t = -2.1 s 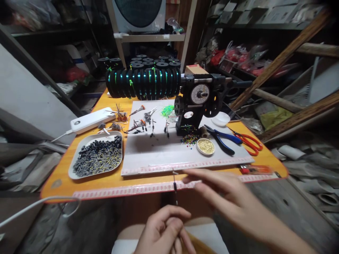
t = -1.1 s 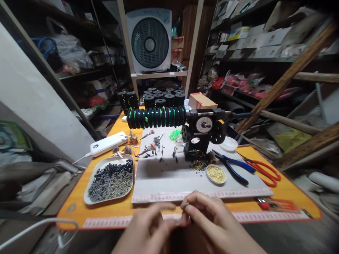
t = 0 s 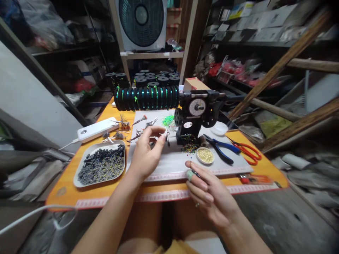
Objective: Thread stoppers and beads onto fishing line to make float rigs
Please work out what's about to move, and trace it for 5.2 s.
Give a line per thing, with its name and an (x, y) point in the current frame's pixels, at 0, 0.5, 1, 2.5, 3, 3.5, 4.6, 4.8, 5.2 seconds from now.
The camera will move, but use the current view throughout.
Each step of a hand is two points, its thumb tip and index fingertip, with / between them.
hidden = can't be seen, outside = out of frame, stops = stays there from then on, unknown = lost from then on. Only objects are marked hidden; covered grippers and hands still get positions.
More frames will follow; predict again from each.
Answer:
left hand: (163, 134)/(165, 132) (158, 132)/(159, 128) (163, 122)/(160, 119) (76, 176)/(83, 172) (82, 172)/(85, 174) (93, 181)/(91, 185) outside outside (183, 246)/(181, 241)
right hand: (191, 163)/(190, 167) (191, 164)/(191, 168) (179, 173)/(177, 178) unknown

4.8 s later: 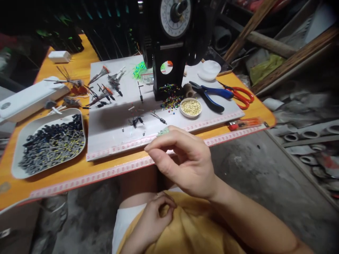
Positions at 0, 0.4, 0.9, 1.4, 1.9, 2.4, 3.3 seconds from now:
small grey stopper sleeve: hidden hidden hidden outside (2, 156) (103, 184) (103, 191)
left hand: (169, 210)/(176, 211) (172, 191)/(171, 187) (176, 192)/(174, 185) (10, 175)/(8, 186) (3, 164)/outside (100, 184)/(106, 183) (95, 192)/(111, 191)
right hand: (151, 155)/(149, 157) (148, 156)/(147, 158) (152, 152)/(149, 156) (148, 163)/(138, 164) unknown

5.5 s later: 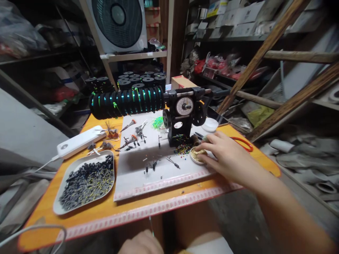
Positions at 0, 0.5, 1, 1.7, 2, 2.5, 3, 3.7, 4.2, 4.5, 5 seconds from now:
fishing line rig with black float holder: hidden hidden hidden (156, 207) (155, 208) (158, 218) (152, 179) (152, 181) stops
small brass swivel: hidden hidden (167, 222) (164, 229) (164, 228) hidden hidden hidden hidden hidden hidden
right hand: (198, 154)/(196, 157) (198, 172)/(197, 177) (165, 225)/(164, 209) (163, 227)/(165, 227) (163, 230)/(165, 233) (167, 232)/(160, 240) unknown

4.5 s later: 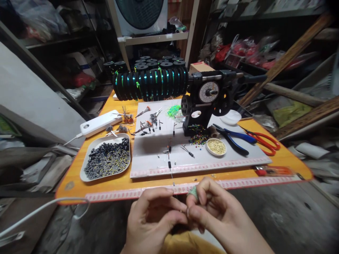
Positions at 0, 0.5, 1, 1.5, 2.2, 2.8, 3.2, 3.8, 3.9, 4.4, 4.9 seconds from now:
fishing line rig with black float holder: (169, 164) (169, 165) (175, 159) (186, 163) (175, 168) (162, 166) (165, 168) stops
small brass swivel: hidden hidden (191, 201) (193, 198) (196, 194) hidden hidden (184, 189) (180, 188) hidden hidden
left hand: (187, 214)/(172, 196) (184, 216)/(172, 196) (175, 206)/(183, 189) (186, 200)/(188, 178) (181, 195)/(192, 199) (168, 191)/(179, 195) (171, 191)/(181, 190) (175, 190)/(183, 194) (174, 189)/(180, 194) (174, 186)/(179, 194) (175, 188)/(185, 189)
right hand: (190, 202)/(206, 208) (187, 201)/(204, 208) (200, 205)/(194, 204) (210, 203)/(221, 216) (200, 193)/(209, 194) (202, 198)/(198, 205) (201, 196)/(197, 207) (198, 195)/(192, 199) (195, 187)/(186, 182) (193, 199)/(185, 204) (188, 182)/(183, 192)

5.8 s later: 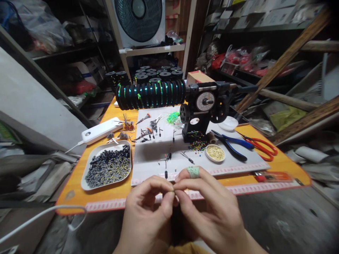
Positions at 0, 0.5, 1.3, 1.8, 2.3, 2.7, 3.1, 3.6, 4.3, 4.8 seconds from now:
fishing line rig with black float holder: (166, 174) (164, 173) (164, 175) (166, 176) (164, 176) (163, 176) (164, 173) (170, 167) (175, 177) (177, 177)
small brass swivel: (174, 190) (174, 192) (173, 195) (175, 199) (174, 199) (177, 201) (174, 199) hidden hidden hidden
left hand: (174, 192)/(173, 196) (173, 199)/(178, 191) (170, 196)/(171, 203) (174, 195)/(171, 203) (173, 194)/(170, 204) (177, 198)/(174, 205) (175, 197)/(171, 203) (173, 190)/(174, 195) (165, 177)/(169, 178) (167, 179)/(170, 178)
right hand: (182, 192)/(176, 190) (185, 193)/(182, 197) (179, 196)/(175, 202) (180, 196)/(175, 203) (180, 196)/(177, 204) (178, 197)/(174, 203) (180, 200)/(177, 198) (187, 189)/(181, 193) (188, 175)/(183, 179) (189, 175)/(185, 176)

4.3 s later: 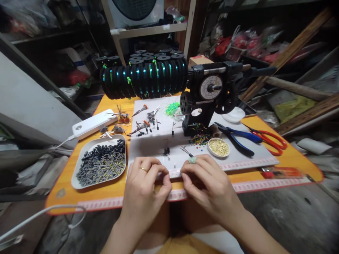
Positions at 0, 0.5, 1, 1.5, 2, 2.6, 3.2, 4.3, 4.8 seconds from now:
fishing line rig with black float holder: (174, 174) (176, 174) (178, 173) (181, 172) (182, 171) (181, 172) (178, 165) (174, 170) (169, 172)
left hand: (163, 174)/(167, 176) (164, 176)/(168, 175) (164, 174)/(168, 176) (164, 173)/(169, 176) (164, 173)/(168, 176) (163, 174)/(167, 176) (179, 210)/(186, 215) (197, 189)/(194, 201) (187, 186)/(192, 190)
right hand: (188, 172)/(182, 176) (188, 172)/(185, 174) (193, 172)/(189, 173) (202, 171)/(197, 172) (203, 172)/(199, 173) (201, 171)/(198, 171) (203, 202)/(200, 211) (199, 224)/(200, 227) (206, 229)/(207, 234)

